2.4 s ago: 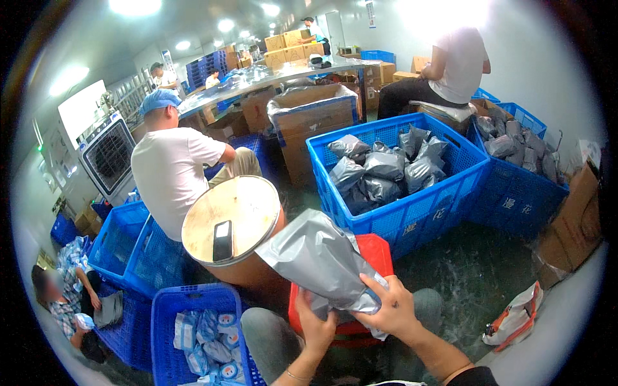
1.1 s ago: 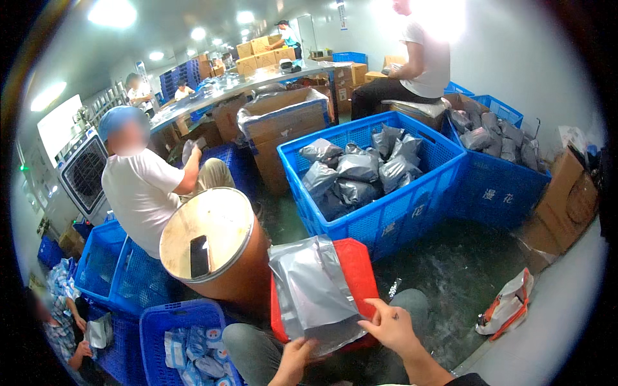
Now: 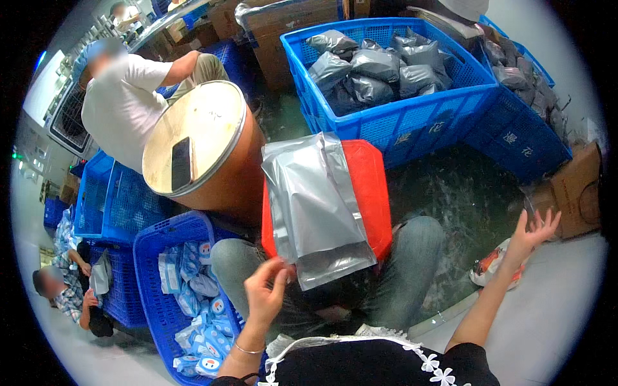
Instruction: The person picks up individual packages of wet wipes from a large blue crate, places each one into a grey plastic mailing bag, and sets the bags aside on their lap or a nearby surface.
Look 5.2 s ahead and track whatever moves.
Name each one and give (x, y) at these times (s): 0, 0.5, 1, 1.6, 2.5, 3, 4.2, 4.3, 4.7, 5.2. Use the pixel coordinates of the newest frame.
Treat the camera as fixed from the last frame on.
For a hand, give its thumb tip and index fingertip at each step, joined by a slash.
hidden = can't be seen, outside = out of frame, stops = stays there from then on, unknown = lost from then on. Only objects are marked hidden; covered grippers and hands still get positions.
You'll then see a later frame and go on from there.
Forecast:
grey plastic mailing bag: (317, 212) (308, 193) (308, 187) (527, 133) hidden hidden hidden hidden hidden hidden
blue and white wet wipes pack: hidden hidden hidden hidden (209, 328) hidden (445, 218) (430, 206) (344, 226) (340, 231)
grey plastic mailing bag: hidden hidden hidden (315, 198) (315, 198) (315, 198) (302, 194) (303, 192) (290, 179) (292, 186)
left hand: (290, 272)/(289, 264) (296, 254)/(291, 254) (288, 214)/(281, 209) (254, 231)/(253, 225) (230, 335)/(204, 330) (209, 328)/(193, 330) (318, 216)/(309, 191) (325, 222)/(317, 205) (305, 218)/(304, 210) (310, 232)/(307, 228)
right hand: (520, 209)/(544, 206) (362, 227)/(352, 221) (332, 182)/(339, 179) (474, 179)/(513, 174) (464, 187)/(460, 183) (419, 216)/(417, 214) (469, 242)/(450, 216) (437, 237)/(436, 195) (358, 257)/(353, 209) (344, 257)/(346, 207)

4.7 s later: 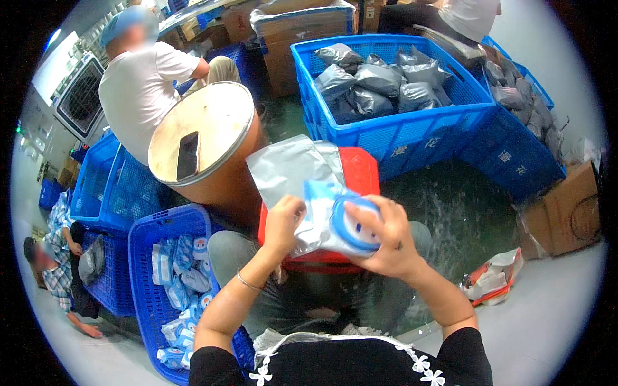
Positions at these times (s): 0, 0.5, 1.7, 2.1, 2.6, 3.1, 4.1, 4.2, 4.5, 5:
blue and white wet wipes pack: (340, 222) (336, 229) (352, 248) (336, 232) hidden hidden hidden hidden hidden hidden
grey plastic mailing bag: (293, 179) (295, 183) (314, 194) (309, 199) (312, 211) (311, 208) (309, 209) (309, 208) (299, 194) (301, 186)
left hand: (303, 216)/(303, 208) (307, 227)/(305, 223) (337, 260)/(339, 246) (339, 270)/(349, 256) (304, 263)/(309, 263) (292, 263)/(304, 267) (291, 260)/(295, 255) (291, 260)/(295, 254) (279, 214)/(288, 224) (290, 218)/(284, 211)
right hand: (351, 253)/(349, 206) (337, 254)/(342, 207) (359, 283)/(358, 214) (331, 232)/(355, 189) (350, 251)/(355, 244) (301, 277)/(303, 268) (359, 240)/(340, 234) (357, 239)/(340, 232) (329, 191)/(339, 205) (313, 208)/(332, 173)

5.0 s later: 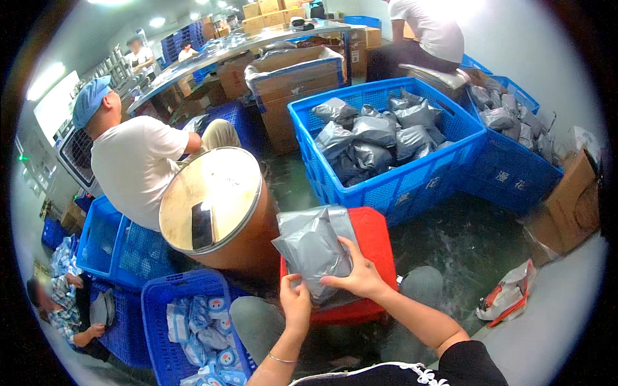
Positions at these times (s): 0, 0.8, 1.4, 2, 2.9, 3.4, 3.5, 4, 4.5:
blue and white wet wipes pack: hidden hidden (218, 373) outside (349, 289) (348, 307) (355, 309) (450, 287) (363, 277)
grey plastic mailing bag: hidden (314, 255) (314, 255) (314, 255) (314, 255) (314, 255) (314, 255) (314, 255) (300, 244)
left hand: (307, 282)/(300, 277) (338, 325)/(337, 310) (232, 362)/(213, 370) (233, 369)/(212, 378) (327, 314)/(310, 257) (365, 321)/(322, 277) (357, 321)/(327, 275) (318, 294)/(319, 272) (318, 278)/(316, 270)
right hand: (329, 273)/(343, 238) (361, 213)/(360, 207) (402, 260)/(400, 257) (366, 291)/(364, 288) (399, 280)/(364, 242) (365, 334)/(370, 263) (359, 336)/(371, 263) (485, 284)/(448, 259) (363, 294)/(372, 241)

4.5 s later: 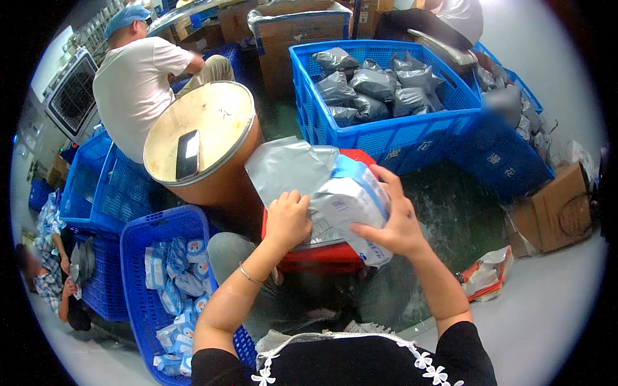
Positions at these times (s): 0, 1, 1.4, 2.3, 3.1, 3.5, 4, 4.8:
blue and white wet wipes pack: (355, 209) (343, 231) (347, 224) hidden hidden hidden hidden hidden
grey plastic mailing bag: (290, 176) (305, 171) (318, 184) (313, 216) (315, 220) (312, 210) (299, 196) (527, 152)
left hand: (304, 215)/(303, 206) (299, 209)/(295, 202) (342, 243)/(345, 235) (316, 264)/(316, 262) (292, 264)/(291, 271) (289, 267)/(298, 263) (278, 217)/(281, 235) (270, 204)/(246, 177)
right hand: (354, 228)/(369, 173) (330, 220)/(345, 178) (343, 224)/(362, 181) (374, 233)/(380, 225) (389, 253)/(394, 249) (386, 229)/(370, 211) (327, 196)/(331, 213) (436, 119)/(494, 105)

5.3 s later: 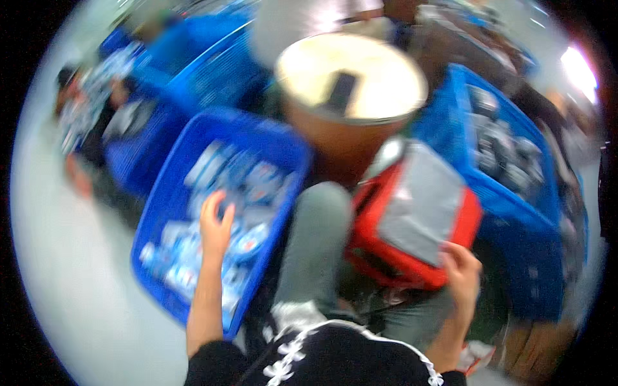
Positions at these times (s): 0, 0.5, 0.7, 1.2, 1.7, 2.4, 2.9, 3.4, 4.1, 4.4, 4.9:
blue and white wet wipes pack: (248, 241) (257, 248) (240, 241) (363, 237) (479, 312) (420, 249) (424, 263) (429, 263) hidden hidden hidden
grey plastic mailing bag: (423, 205) (423, 205) (423, 205) (423, 205) (410, 200) (428, 186) (417, 190) (427, 186) (415, 209) (421, 215) (415, 219)
left hand: (231, 208)/(223, 196) (256, 260)/(258, 234) (244, 253)/(234, 230) (347, 264)/(357, 216) (402, 217)/(420, 195) (415, 217)/(417, 212) (403, 255)/(409, 252) (409, 262)/(412, 257) (397, 275)/(398, 274) (386, 253)/(384, 262) (372, 254)/(374, 242)
right hand: (442, 257)/(443, 247) (460, 259)/(458, 254) (439, 257)/(440, 249) (355, 322)/(447, 227) (505, 323)/(501, 295) (424, 278)/(441, 241) (423, 263)/(450, 228) (433, 251)/(466, 225) (432, 246)/(449, 229) (411, 274)/(418, 265) (517, 322)/(522, 326)

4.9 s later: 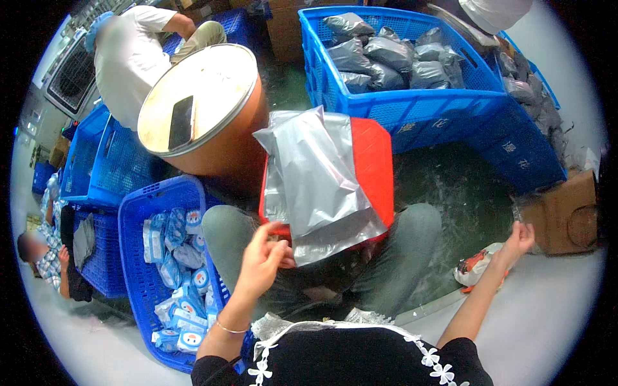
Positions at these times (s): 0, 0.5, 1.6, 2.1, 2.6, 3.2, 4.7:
grey plastic mailing bag: (317, 185) (308, 167) (493, 6) hidden hidden hidden hidden
blue and white wet wipes pack: hidden hidden hidden (219, 289) (233, 282) (191, 270) (374, 199)
grey plastic mailing bag: hidden hidden (311, 160) (311, 160) (311, 160) (311, 160) (299, 155)
left hand: (284, 243)/(284, 229) (290, 228)/(288, 224) (316, 214)/(310, 180) (183, 281)/(175, 279) (236, 278)/(232, 266) (168, 255)/(203, 214) (296, 198)/(293, 196)
right hand: (518, 222)/(527, 223) (361, 200)/(354, 192) (462, 55)/(494, 19) (354, 226)/(345, 193) (360, 228)/(350, 187) (260, 253)/(239, 228) (338, 217)/(344, 173)

